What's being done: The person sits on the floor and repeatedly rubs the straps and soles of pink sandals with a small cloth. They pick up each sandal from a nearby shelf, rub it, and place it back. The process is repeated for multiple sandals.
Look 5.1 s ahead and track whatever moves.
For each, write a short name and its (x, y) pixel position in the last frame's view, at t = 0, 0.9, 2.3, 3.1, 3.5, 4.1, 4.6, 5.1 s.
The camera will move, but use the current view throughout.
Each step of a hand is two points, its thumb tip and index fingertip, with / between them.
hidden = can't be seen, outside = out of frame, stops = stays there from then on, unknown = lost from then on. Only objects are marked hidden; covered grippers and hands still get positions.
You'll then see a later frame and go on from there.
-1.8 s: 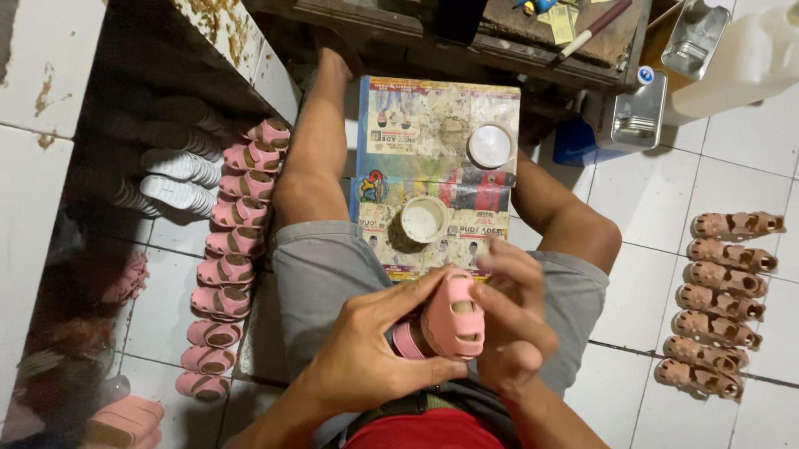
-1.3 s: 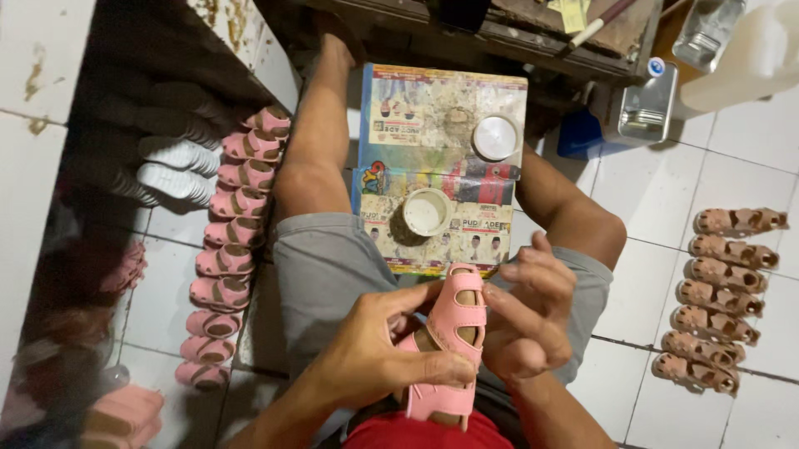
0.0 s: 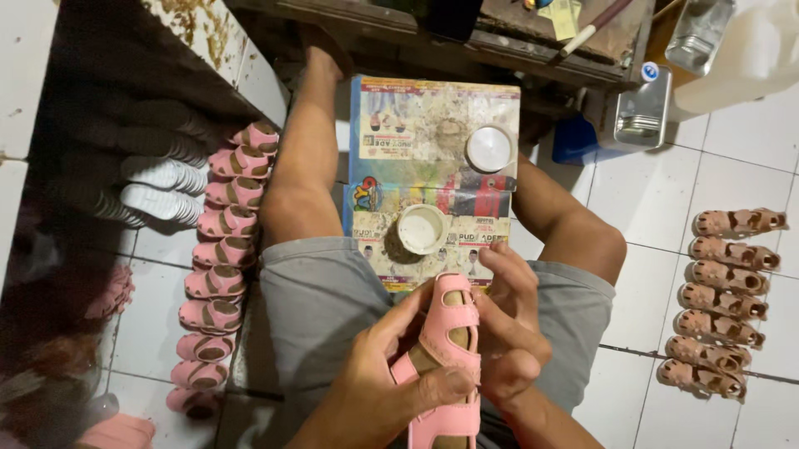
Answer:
pink strappy sandal: (444, 359) (451, 343) (452, 343) (449, 347) (450, 351) (458, 366) (458, 377) (476, 386)
left hand: (463, 380)/(457, 285) (462, 333)/(458, 264) (453, 298)/(475, 309) (454, 335)/(448, 267) (463, 344)/(447, 267) (466, 368)/(461, 283) (472, 381)/(462, 293) (491, 430)/(469, 300)
right hand: (534, 363)/(472, 288) (539, 419)/(488, 347) outside/(472, 369) outside/(482, 354) outside/(487, 362) (540, 437)/(482, 355) (543, 446)/(489, 364) (571, 444)/(516, 357)

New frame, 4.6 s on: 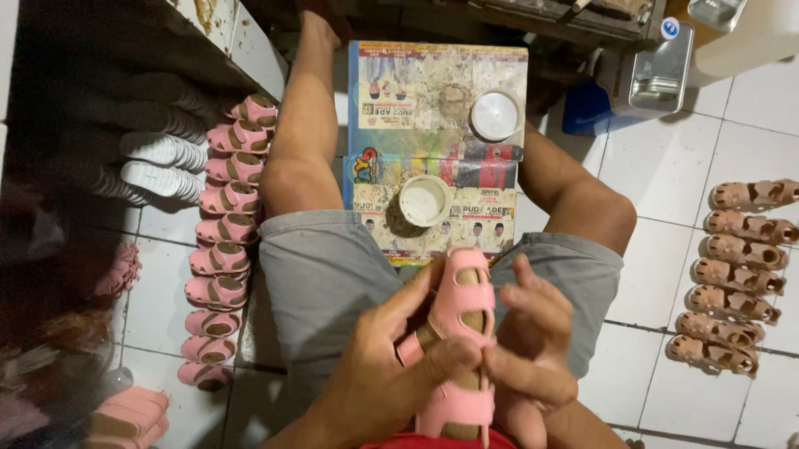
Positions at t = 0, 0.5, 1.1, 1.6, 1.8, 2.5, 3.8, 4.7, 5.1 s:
pink strappy sandal: (458, 345) (475, 354) (472, 355) (479, 344) (484, 342) (482, 349) (426, 319) (368, 267) outside
left hand: (471, 348)/(463, 262) (491, 397)/(470, 268) (485, 404)/(469, 275) (487, 413)/(486, 287) (489, 405)/(491, 289) (472, 372)/(501, 363) (385, 256)/(426, 276) (297, 237)/(364, 211) outside
right hand: (544, 414)/(490, 333) (573, 412)/(518, 326) (588, 420)/(514, 331) (604, 413)/(526, 344) (644, 418)/(544, 354) (625, 394)/(529, 337) (446, 390)/(433, 302) (403, 297)/(415, 130) outside

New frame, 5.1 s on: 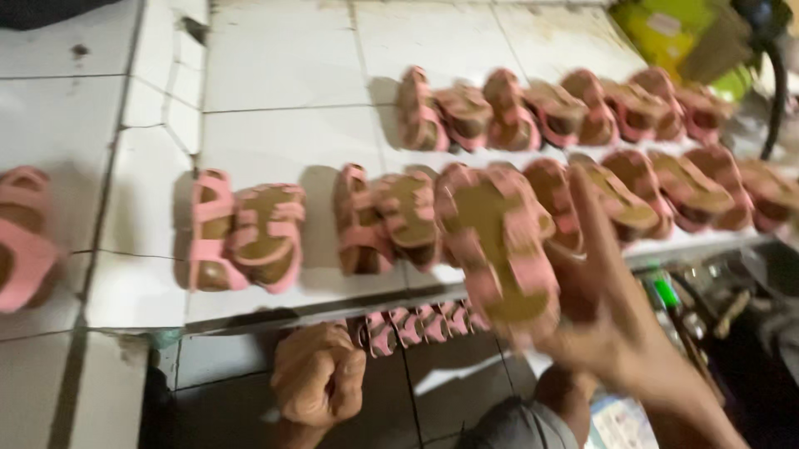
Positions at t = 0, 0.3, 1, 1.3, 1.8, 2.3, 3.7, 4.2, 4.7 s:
pink strappy sandal: (497, 249) (340, 108) (336, 137) hidden hidden hidden hidden hidden hidden
pink strappy sandal: hidden hidden hidden hidden (375, 330) (567, 398) outside outside outside
left hand: (363, 340)/(351, 360) (382, 315)/(357, 338) (444, 363)/(438, 363) (402, 327)/(378, 323) (372, 335)/(378, 314) (561, 429)/(550, 380) outside outside outside
right hand: (524, 334)/(581, 182) (363, 158)/(379, 50) (582, 307)/(625, 243) outside outside outside outside outside outside

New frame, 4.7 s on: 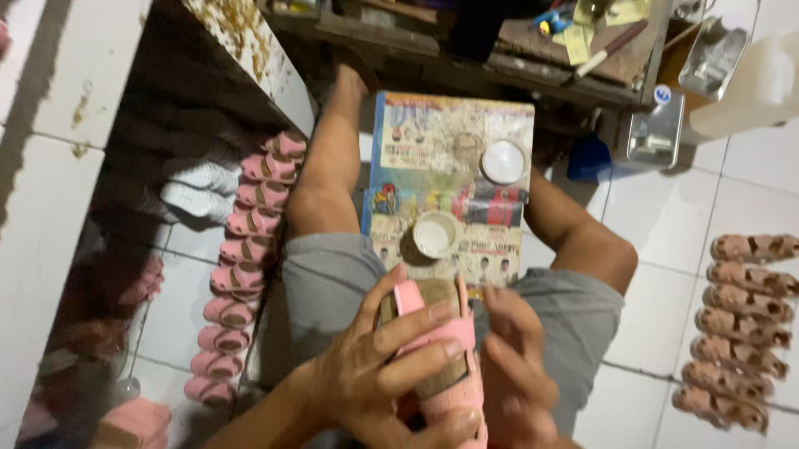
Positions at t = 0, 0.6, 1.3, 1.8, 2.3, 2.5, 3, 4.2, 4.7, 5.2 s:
pink strappy sandal: (439, 355) (441, 363) (443, 359) (441, 355) (438, 335) (439, 329) (387, 295) (458, 335) (457, 338) (455, 355)
left hand: (470, 426)/(477, 433) (463, 408)/(467, 415) (462, 385)/(445, 335) (457, 370)/(459, 367) (452, 351)/(456, 329) (450, 347)/(453, 324) (413, 322)/(389, 279) (456, 366)/(455, 288) (472, 398)/(465, 288) (470, 378)/(481, 320)
right hand: (520, 416)/(486, 354) (527, 433)/(482, 366) (540, 440)/(479, 372) (546, 444)/(472, 374) (519, 447)/(475, 368) (526, 444)/(480, 358) (467, 284)/(456, 267) (539, 390)/(484, 322) (519, 386)/(488, 327) (526, 391)/(497, 328)

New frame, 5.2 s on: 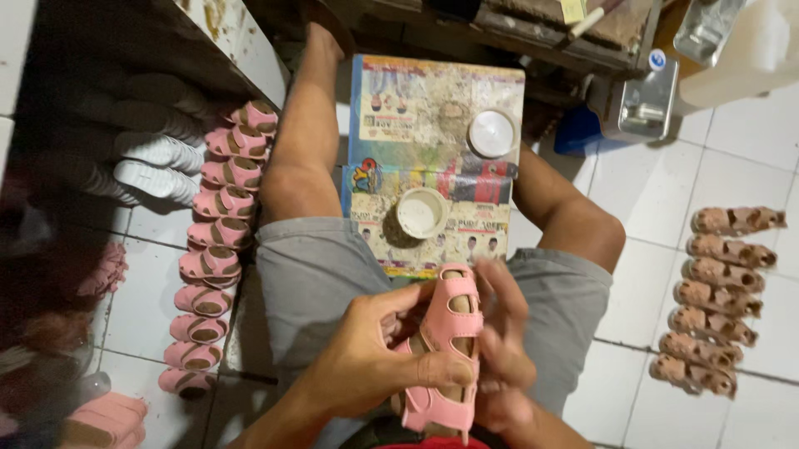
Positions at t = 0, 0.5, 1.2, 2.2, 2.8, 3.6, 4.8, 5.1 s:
pink strappy sandal: (446, 347) (450, 343) (442, 325) (442, 336) (436, 332) (431, 346) (468, 361) (467, 357)
left hand: (462, 372)/(472, 307) (461, 329)/(472, 300) (440, 288)/(458, 295) (435, 285)/(465, 302) (425, 279)/(461, 294) (445, 341)/(445, 289) (489, 363)/(485, 303) (492, 372)/(489, 311)
right hand: (522, 382)/(491, 317) (534, 394)/(489, 321) (534, 440)/(481, 350) (515, 441)/(458, 363) outside/(461, 383) outside/(475, 365) outside/(501, 362) (550, 406)/(509, 339)

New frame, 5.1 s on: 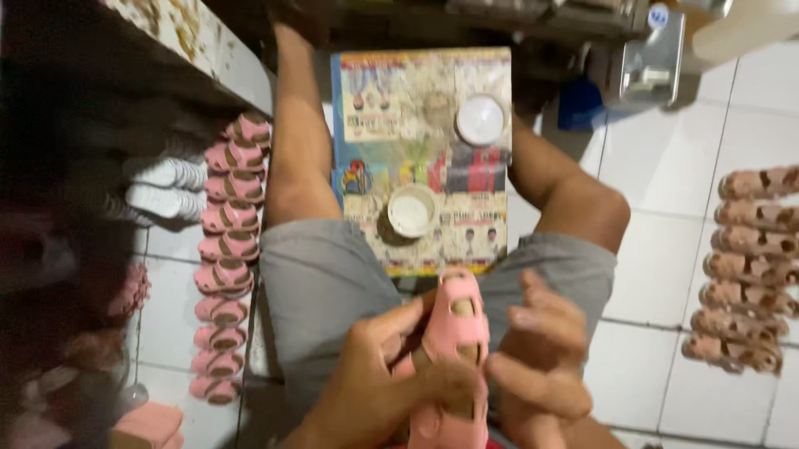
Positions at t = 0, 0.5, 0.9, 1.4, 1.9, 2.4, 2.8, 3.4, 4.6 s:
pink strappy sandal: (449, 359) (458, 364) (462, 376) (456, 374) (468, 387) (455, 355) (323, 290) (405, 310) (52, 343)
left hand: (471, 375)/(474, 309) (476, 422)/(477, 317) (474, 438)/(466, 306) (463, 430)/(456, 306) (469, 434)/(470, 338) (458, 372)/(443, 350) (246, 270)/(330, 238) (353, 256)/(418, 256) outside/(14, 408)
right hand: (536, 406)/(493, 338) (555, 431)/(503, 356) (553, 435)/(506, 363) (530, 423)/(520, 375) (528, 428)/(515, 380) (533, 401)/(490, 354) (419, 240)/(416, 204) (435, 319)/(437, 276) (54, 406)/outside

